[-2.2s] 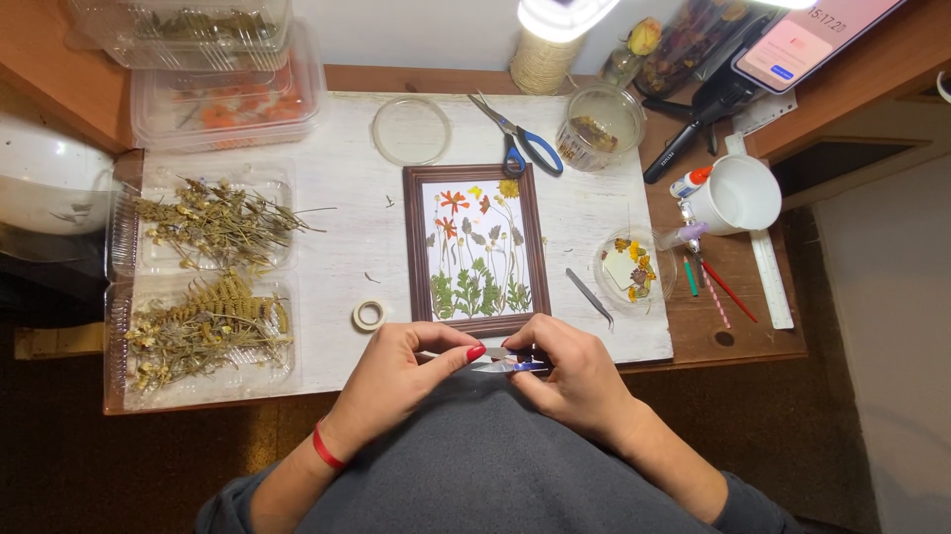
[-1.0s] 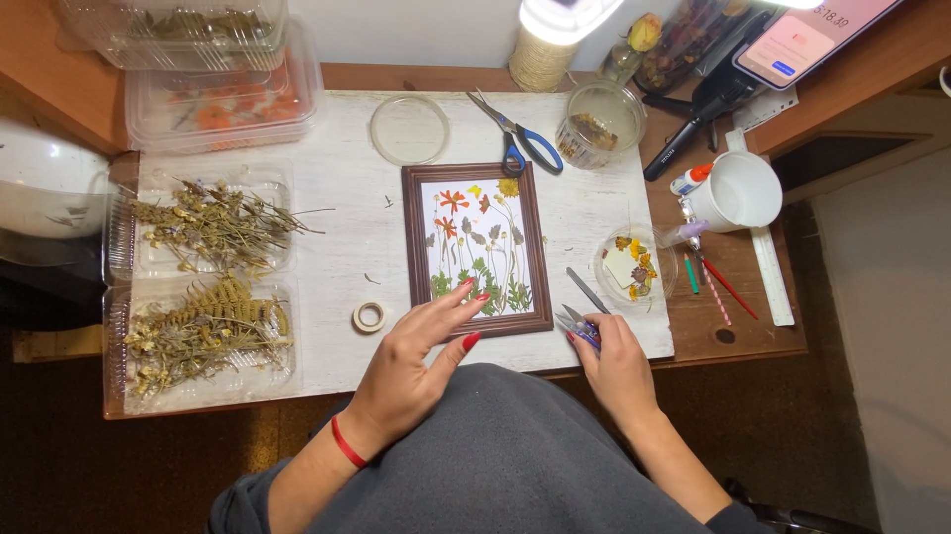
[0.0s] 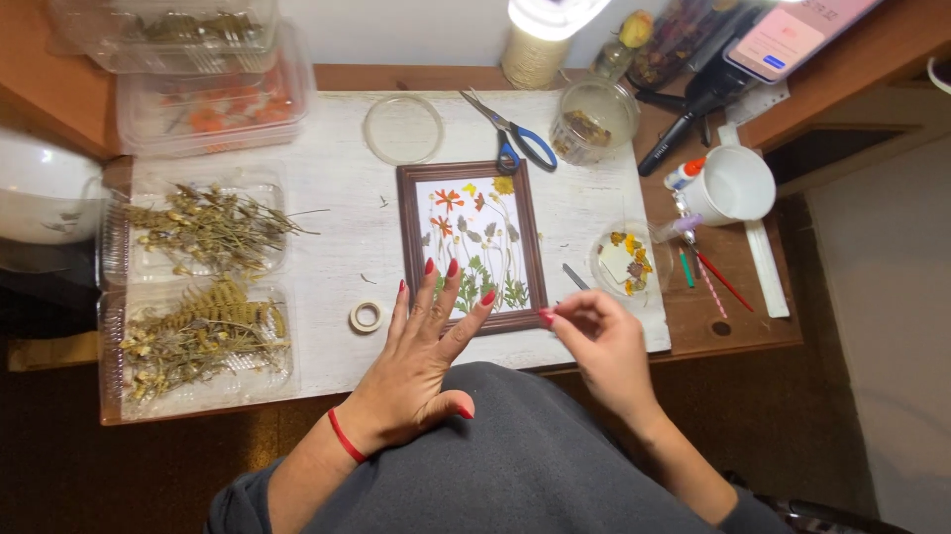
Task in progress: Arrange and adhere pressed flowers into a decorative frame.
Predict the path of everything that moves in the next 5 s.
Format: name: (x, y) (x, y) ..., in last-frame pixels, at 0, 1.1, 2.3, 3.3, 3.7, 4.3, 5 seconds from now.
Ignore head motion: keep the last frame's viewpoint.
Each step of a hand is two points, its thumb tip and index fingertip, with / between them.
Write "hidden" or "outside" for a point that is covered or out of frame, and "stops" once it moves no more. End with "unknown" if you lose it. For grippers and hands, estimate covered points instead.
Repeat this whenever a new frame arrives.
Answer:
left hand: (472, 417)/(492, 305) (471, 419)/(493, 306) (458, 407)/(493, 308) (409, 353)/(466, 285) (383, 333)/(454, 279) (360, 310)/(458, 285) (357, 312)/(460, 290)
right hand: (554, 320)/(561, 312) (519, 309)/(545, 318) (521, 314)/(548, 327) (580, 232)/(585, 229) (590, 253)/(591, 246) (587, 298)/(599, 297) (592, 295)/(598, 298)

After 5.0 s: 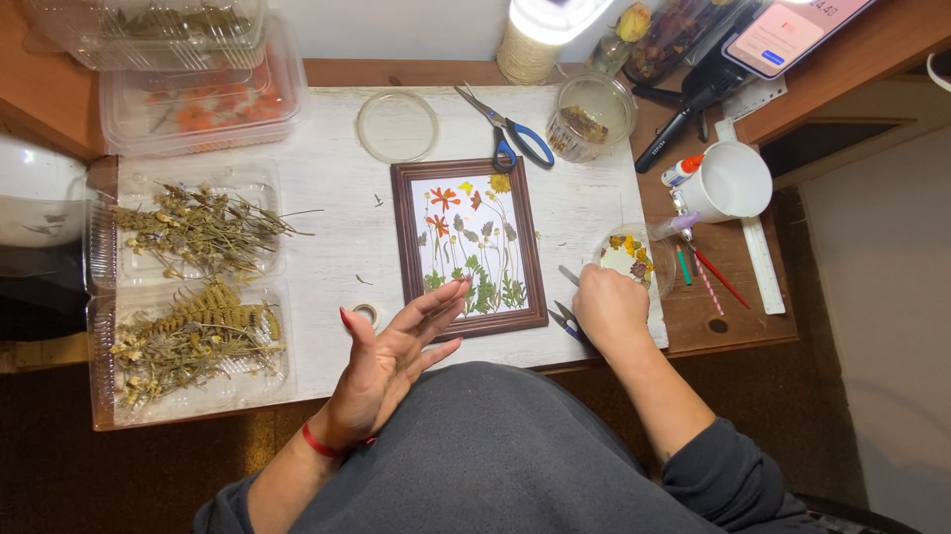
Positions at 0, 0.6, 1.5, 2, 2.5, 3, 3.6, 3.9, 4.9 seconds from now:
metal tweezers: (572, 279) (606, 256) (530, 268) (535, 266) (547, 263) (600, 230) (584, 222) (582, 225) (577, 218)
tiny piece of adhesive tape: hidden hidden (481, 285) (484, 283) (496, 284) (549, 244) (540, 242) stops
left hand: (349, 313)/(456, 286) (361, 316)/(461, 285) (368, 317)/(470, 285) (370, 316)/(472, 286) (381, 317)/(461, 272) (471, 270)/(467, 263) (503, 247)/(492, 209) (506, 250)/(489, 205) (501, 250)/(492, 222)
right hand: (589, 288)/(595, 290) (600, 259)/(605, 255) (518, 273)/(509, 267) (518, 273)/(512, 267) (529, 268)/(525, 265) (583, 235)/(584, 231) (571, 231)/(570, 228) (570, 236)/(569, 232) (561, 231)/(561, 226)

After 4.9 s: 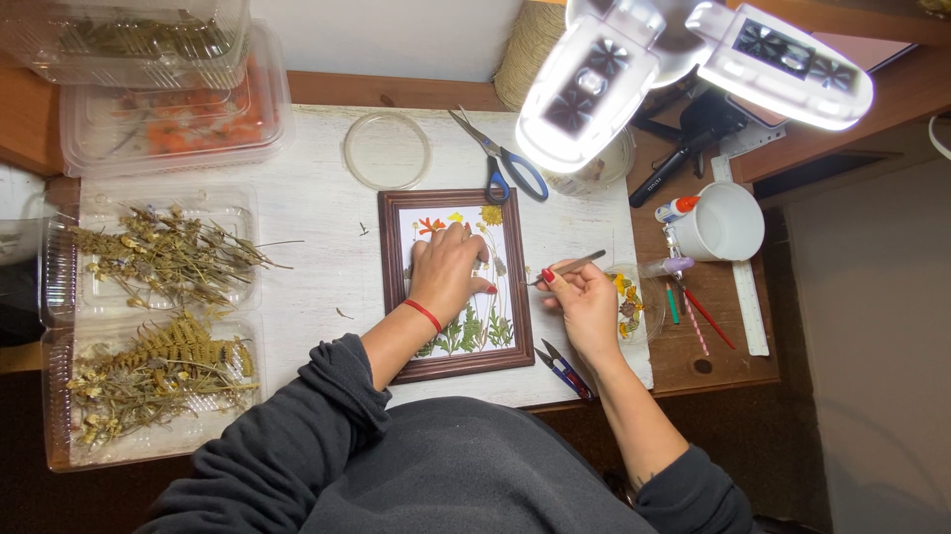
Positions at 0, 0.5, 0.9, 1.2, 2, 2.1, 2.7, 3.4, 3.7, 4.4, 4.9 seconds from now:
metal tweezers: (568, 268) (537, 236) (525, 235) (518, 235) (513, 241) (513, 242) (514, 258) stops
tiny piece of adhesive tape: (529, 285) (503, 256) (495, 260) hidden hidden hidden hidden hidden hidden hidden hidden
right hand: (551, 274)/(550, 268) (523, 243)/(525, 238) (514, 244)/(515, 241) (507, 248)/(509, 244) (502, 254)/(505, 249) (503, 256)/(505, 250) (505, 265)/(507, 265) stops

